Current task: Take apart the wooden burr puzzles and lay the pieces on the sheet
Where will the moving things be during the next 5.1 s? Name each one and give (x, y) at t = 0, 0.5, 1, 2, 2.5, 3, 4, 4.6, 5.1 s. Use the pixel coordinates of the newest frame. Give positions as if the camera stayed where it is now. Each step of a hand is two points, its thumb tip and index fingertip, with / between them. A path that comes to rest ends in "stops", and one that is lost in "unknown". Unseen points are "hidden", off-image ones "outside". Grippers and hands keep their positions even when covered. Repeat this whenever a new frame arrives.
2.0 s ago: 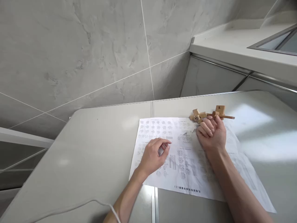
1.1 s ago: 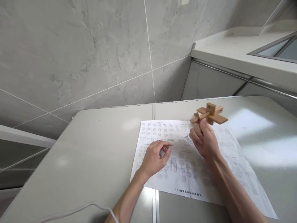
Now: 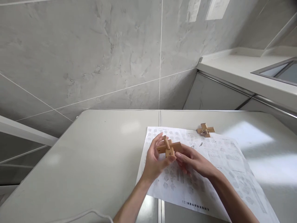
flat notched wooden piece marked 1: (170, 147) (183, 161) (185, 162) (186, 163) (184, 169) (185, 170) (189, 171) (203, 168) (215, 171)
flat notched wooden piece marked 2: (169, 150) (184, 163) (185, 164) (185, 164) (183, 159) (183, 159) (189, 151) (188, 152) (191, 155)
flat wooden piece with closed slot: (167, 144) (184, 158) (187, 161) (189, 161) (184, 155) (184, 153) (188, 154) (187, 154) (188, 159)
left hand: (175, 157)/(163, 134) (196, 185)/(182, 144) (197, 188)/(186, 146) (196, 183)/(186, 148) (194, 177)/(186, 147) (194, 177)/(187, 148) (184, 163)/(184, 148) (188, 163)/(187, 157) (185, 166)/(181, 157)
right hand: (175, 154)/(173, 158) (192, 163)/(188, 160) (195, 166)/(191, 164) (194, 165)/(191, 165) (193, 169)/(190, 169) (193, 169)/(190, 170) (198, 169)/(195, 172) (211, 157)/(209, 164) (217, 154)/(215, 165)

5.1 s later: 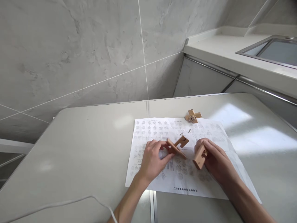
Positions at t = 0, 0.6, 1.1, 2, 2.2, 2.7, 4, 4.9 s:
flat notched wooden piece marked 1: (200, 157) (198, 174) (203, 181) (203, 188) (202, 185) (204, 181) (196, 180) (171, 144)
flat notched wooden piece marked 2: (179, 144) (184, 150) (185, 156) (183, 159) (183, 156) (186, 152) (176, 150) (150, 134)
flat wooden piece with closed slot: (176, 149) (179, 154) (182, 159) (171, 164) (171, 161) (166, 157) (164, 158) (144, 142)
left hand: (174, 155)/(169, 147) (177, 157)/(174, 147) (178, 171)/(180, 149) (168, 162)/(174, 151) (170, 158)/(174, 149) (166, 153)/(171, 142) (176, 153)/(172, 144) (150, 135)/(146, 129)
right hand: (202, 141)/(201, 151) (186, 151)/(185, 159) (189, 153)/(196, 176) (185, 157)/(195, 181) (186, 155)/(193, 176) (191, 151)/(198, 174) (184, 150)/(182, 155) (168, 133)/(170, 137)

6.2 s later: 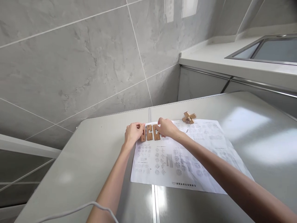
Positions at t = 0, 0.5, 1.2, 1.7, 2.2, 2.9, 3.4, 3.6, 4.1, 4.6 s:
small notched wooden block: (190, 118) (190, 118) (190, 118) (190, 118) (187, 117) (178, 130) (168, 141) (169, 142) (175, 147) (174, 147)
small notched wooden block: (187, 116) (187, 116) (187, 116) (187, 116) (185, 114) (178, 128) (167, 140) (167, 140) (174, 143) (172, 143)
small notched wooden block: (188, 120) (188, 120) (188, 120) (188, 120) (184, 126) (177, 134) (168, 145) (169, 147) (175, 152) (173, 153)
left hand: (144, 124)/(145, 130) (148, 126)/(146, 127) (156, 131)/(152, 135) (178, 148)/(166, 153) (180, 151)/(168, 157) (173, 142)/(171, 142) (172, 146)/(172, 136) (173, 149)/(170, 135) (177, 155)/(179, 140) (177, 157)/(176, 141)
right hand: (156, 126)/(157, 126) (161, 133)/(163, 131) (187, 125)/(187, 130) (189, 122)/(188, 114) (188, 124)/(185, 114) (188, 126)/(186, 134) (176, 141)/(176, 144) (174, 143)/(171, 143) (173, 156)/(176, 161) (171, 156)/(177, 159)

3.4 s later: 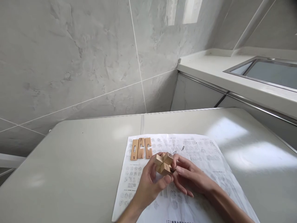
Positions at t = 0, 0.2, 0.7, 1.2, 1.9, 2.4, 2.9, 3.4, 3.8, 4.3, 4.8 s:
small notched wooden block: (165, 164) (165, 165) (173, 174) (171, 174) (170, 169) (170, 169) (168, 165) (166, 162) (174, 165) (175, 173) (180, 184)
small notched wooden block: (162, 161) (163, 162) (171, 167) (169, 168) (166, 164) (165, 162) (163, 160) (159, 156) (153, 152) (162, 158) (168, 162)
small notched wooden block: (163, 169) (165, 172) (172, 180) (170, 181) (173, 177) (171, 176) (168, 171) (165, 168) (152, 160) (163, 168) (161, 167)
left hand: (172, 178)/(169, 157) (172, 181)/(167, 156) (179, 197)/(178, 166) (179, 197)/(174, 165) (181, 188)/(168, 161) (180, 187)/(168, 161) (177, 180)/(165, 159) (173, 173)/(163, 156) (158, 162)/(158, 152) (170, 177)/(166, 155) (169, 177)/(165, 154)
right hand: (176, 167)/(174, 170) (173, 171)/(168, 167) (171, 189)/(173, 194) (168, 189)/(174, 190) (167, 173)/(168, 173) (168, 172)/(170, 172) (166, 173)/(163, 165) (171, 161)/(166, 159) (176, 155)/(172, 159) (168, 166)/(164, 162) (172, 167)/(165, 170)

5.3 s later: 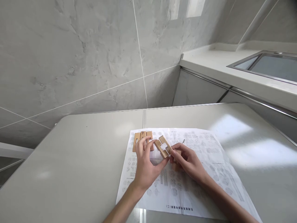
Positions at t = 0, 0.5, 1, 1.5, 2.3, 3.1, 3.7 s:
small notched wooden block: hidden hidden hidden hidden (173, 157) (163, 147) (157, 145)
small notched wooden block: (166, 144) (167, 143) (164, 147) (163, 152) (168, 157) (159, 147) (153, 143)
small notched wooden block: (161, 149) (160, 150) (159, 150) (160, 154) (164, 158) (154, 151) (149, 143)
left hand: (167, 156)/(158, 141) (164, 155)/(158, 143) (163, 156)/(157, 142) (165, 156)/(165, 146) (171, 168)/(170, 148) (164, 156)/(158, 147) (160, 154)/(161, 158)
right hand: (171, 150)/(170, 155) (169, 148)/(172, 155) (166, 151)/(172, 158) (166, 154)/(170, 158) (170, 148)/(169, 149) (170, 155)/(164, 146) (171, 160)/(159, 148)

